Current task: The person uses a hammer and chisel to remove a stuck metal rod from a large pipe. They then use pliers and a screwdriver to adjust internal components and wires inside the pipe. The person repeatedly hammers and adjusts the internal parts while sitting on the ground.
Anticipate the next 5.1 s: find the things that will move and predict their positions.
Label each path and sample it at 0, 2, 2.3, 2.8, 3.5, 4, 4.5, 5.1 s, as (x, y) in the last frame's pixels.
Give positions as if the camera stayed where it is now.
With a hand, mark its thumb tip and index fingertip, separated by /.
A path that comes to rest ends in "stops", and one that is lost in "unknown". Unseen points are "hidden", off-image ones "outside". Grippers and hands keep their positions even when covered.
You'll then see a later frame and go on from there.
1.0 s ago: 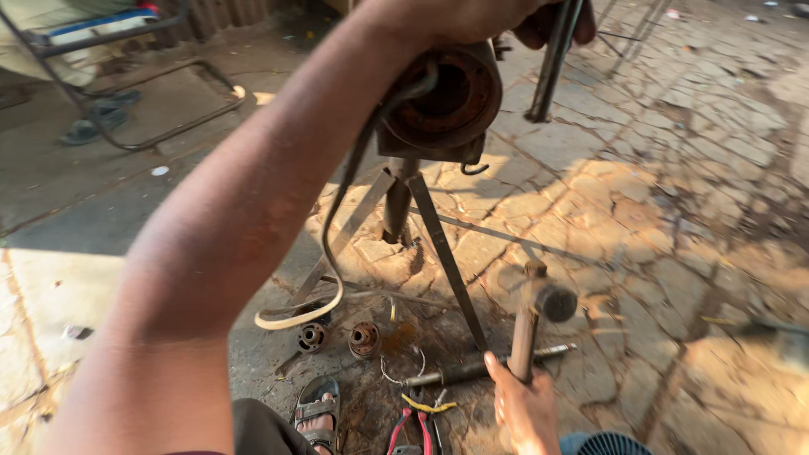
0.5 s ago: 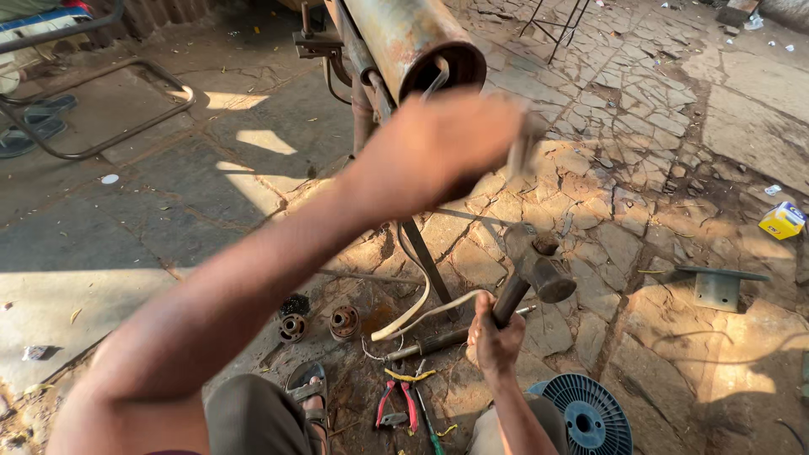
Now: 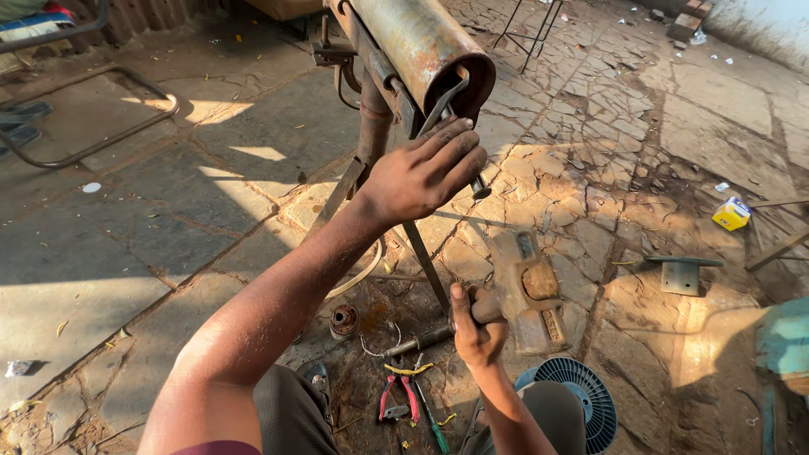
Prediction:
metal hammer: (518, 297) (500, 302) (502, 300) (551, 312) (554, 298) (534, 305) (541, 343) (562, 338)
short steel punch rod: (468, 162) hidden (485, 60) hidden hidden (448, 66) (490, 237) (517, 202)
large rusty pipe housing: (415, 44) hidden (381, 87) (383, 18) (403, 47) (428, 114) (425, 82) (425, 82)
right hand: (458, 293)/(462, 327) (477, 332)/(484, 354) (476, 334)/(483, 354) (512, 336)/(520, 359) (520, 318)/(522, 342) (497, 327)/(500, 348) (481, 342)/(483, 365) (489, 318)/(498, 355)

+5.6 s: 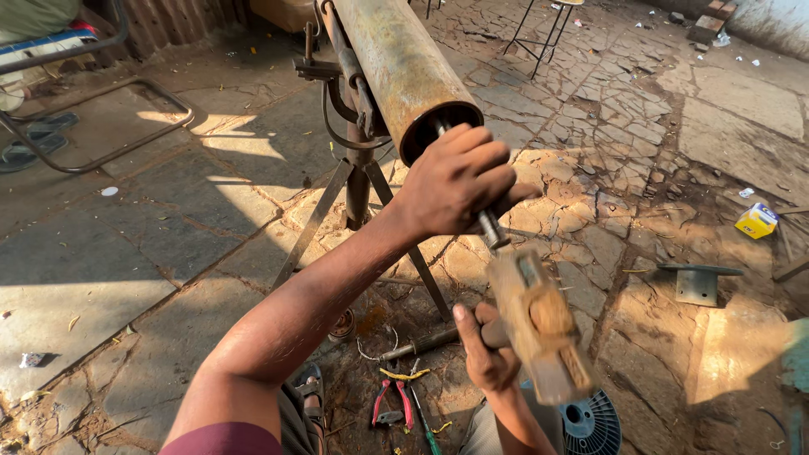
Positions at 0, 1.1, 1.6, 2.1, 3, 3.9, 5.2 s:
metal hammer: (528, 329) (522, 325) (490, 307) (464, 293) (497, 300) (441, 366) (455, 402)
short steel punch rod: (471, 190) (494, 217) (427, 309) (424, 353) (418, 426) hidden hidden
left hand: (534, 203)/(488, 192) (504, 213)/(519, 186) (432, 320)/(426, 310) (396, 405)/(392, 394) (411, 429)/(399, 437) (389, 409)/(377, 410) (362, 435)/(355, 432)
right hand: (457, 314)/(458, 321) (471, 303)/(476, 327) unknown

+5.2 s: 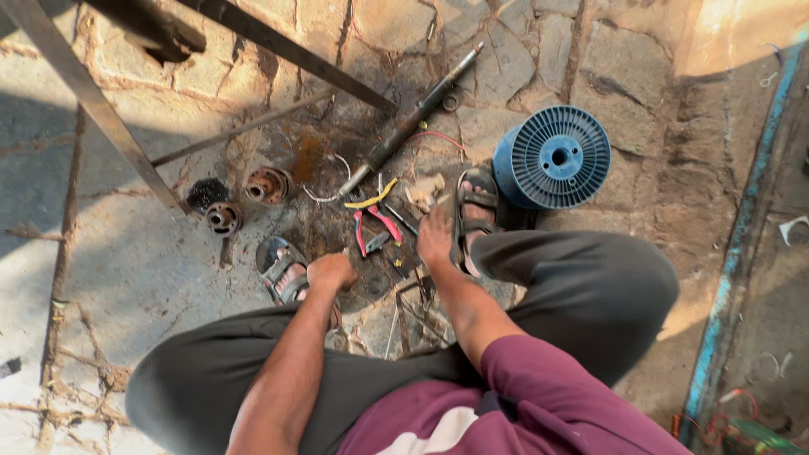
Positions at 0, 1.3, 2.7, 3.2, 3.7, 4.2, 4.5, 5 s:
metal hammer: (429, 202) (436, 227) stops
green-handled screwdriver: (404, 224) (359, 235) hidden (393, 253) (381, 188) (359, 172) (406, 169) hidden
thin dark metal pick tool: hidden hidden (587, 338) (547, 296) (444, 189) (378, 216) (381, 239) outside
left hand: (350, 272)/(342, 270) (362, 244)/(354, 235) (365, 272)/(357, 259) (390, 252)/(385, 246) (399, 238)/(396, 212) (368, 222)/(369, 219) (390, 244)/(378, 248) (18, 279)/(108, 243)
right hand: (422, 229)/(424, 213) (660, 377)/(682, 373) (558, 354)/(554, 359) (699, 271)/(703, 264) (477, 200)/(488, 192) (421, 221)/(428, 208) (403, 204)/(384, 177) unknown

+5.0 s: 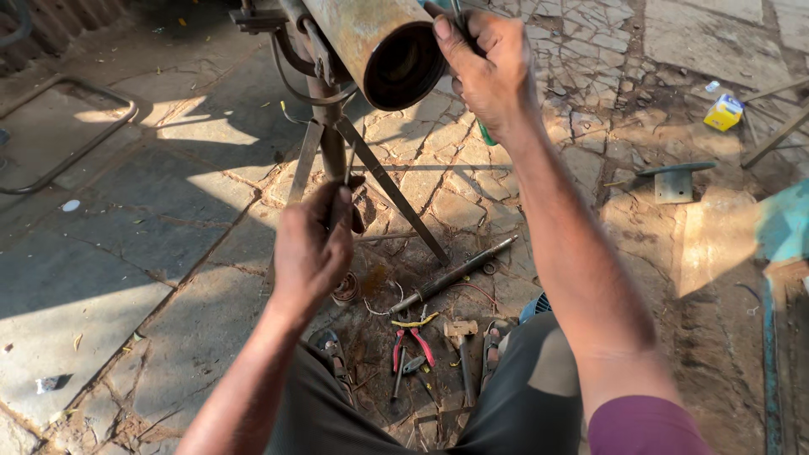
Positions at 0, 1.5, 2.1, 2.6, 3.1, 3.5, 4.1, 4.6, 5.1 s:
large rusty pipe housing: (377, 32) (245, 22) (229, 14) stops
green-handled screwdriver: (470, 70) (248, 38) (300, 108) (289, 116) (289, 112) (288, 118) (289, 126) (287, 125) (292, 137)
thin dark metal pick tool: (346, 190) (186, 117) (197, 120) (200, 119) (198, 117) (199, 120) (202, 117) hidden hidden
left hand: (350, 199)/(361, 207) (194, 128)/(199, 145) (190, 143)/(181, 163) (187, 140)/(182, 162) (185, 141)/(173, 138) (187, 143)/(178, 148) (196, 148)/(186, 156) (189, 149)/(184, 147) (191, 155)/(184, 152)
right hand: (439, 25)/(453, 62) (234, 56)/(265, 34) (341, 136)/(313, 90) (315, 146)/(307, 113) (318, 132)/(317, 117) (326, 148)/(315, 120) (341, 172)/(308, 125) (336, 161)/(316, 135) (340, 188)/(335, 160)

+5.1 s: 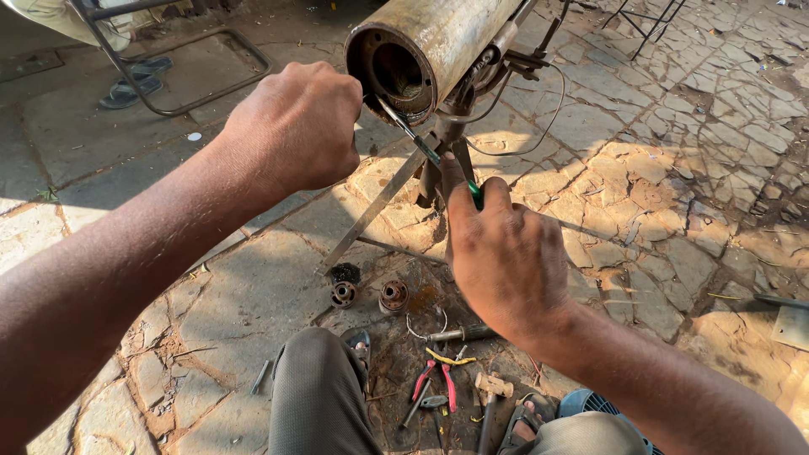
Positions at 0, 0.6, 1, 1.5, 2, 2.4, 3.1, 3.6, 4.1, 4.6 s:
green-handled screwdriver: (430, 153) (434, 140) (434, 139) (439, 93) (449, 97) (452, 106) (436, 140) (418, 128) (431, 120) (421, 80)
thin dark metal pick tool: hidden (355, 102) (359, 101) (359, 97) (354, 99) (352, 98) (360, 95) (349, 99) (321, 50) (332, 52)
left hand: (331, 141)/(325, 136) (324, 131)/(321, 134) (330, 128)/(326, 127) (336, 123)/(328, 121) (317, 122)/(313, 139) (323, 129)/(318, 130) (333, 129)/(329, 119) (321, 129)/(316, 127) (326, 54)/(341, 54) (335, 82)/(358, 75)
right hand: (458, 219)/(463, 190) (468, 198)/(457, 149) (472, 190)/(460, 143) (497, 103)/(478, 93) (512, 112)/(480, 87) (497, 123)/(482, 108) (465, 203)/(458, 158) (453, 180)/(449, 151) (470, 156)/(452, 121) (425, 83)/(461, 78)

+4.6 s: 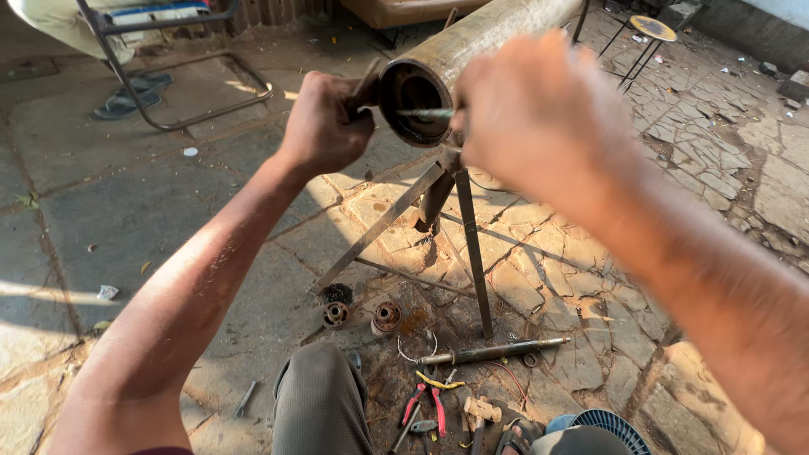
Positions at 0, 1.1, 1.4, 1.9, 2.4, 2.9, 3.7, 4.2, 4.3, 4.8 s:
large rusty pipe housing: (470, 48) (470, 48) (470, 48) (470, 48) (470, 48) (470, 48) (506, 41) (504, 49) (511, 49) (495, 64)
green-handled screwdriver: (450, 114) (445, 91) (450, 92) (459, 91) (460, 89) (464, 101) (463, 128) (449, 135) (450, 136) (441, 144)
thin dark metal pick tool: (364, 86) (375, 113) (375, 114) (374, 115) (374, 115) (332, 4) outside (455, 1) (458, 2) hidden
left hand: (364, 110)/(385, 106) (336, 135)/(338, 150) (362, 134)/(361, 137) (369, 127)/(369, 131) (336, 134)/(339, 140) (348, 7)/outside outside outside/(445, 1) outside (377, 11)/outside
right hand: (454, 116)/(482, 115) (475, 112)/(494, 85) (481, 107)/(494, 82) (493, 104)/(496, 81) (490, 106)/(505, 86) (473, 113)/(507, 105) (480, 150)/(489, 155) (462, 158)/(471, 171) (457, 159)/(469, 178) (450, 163)/(458, 189)

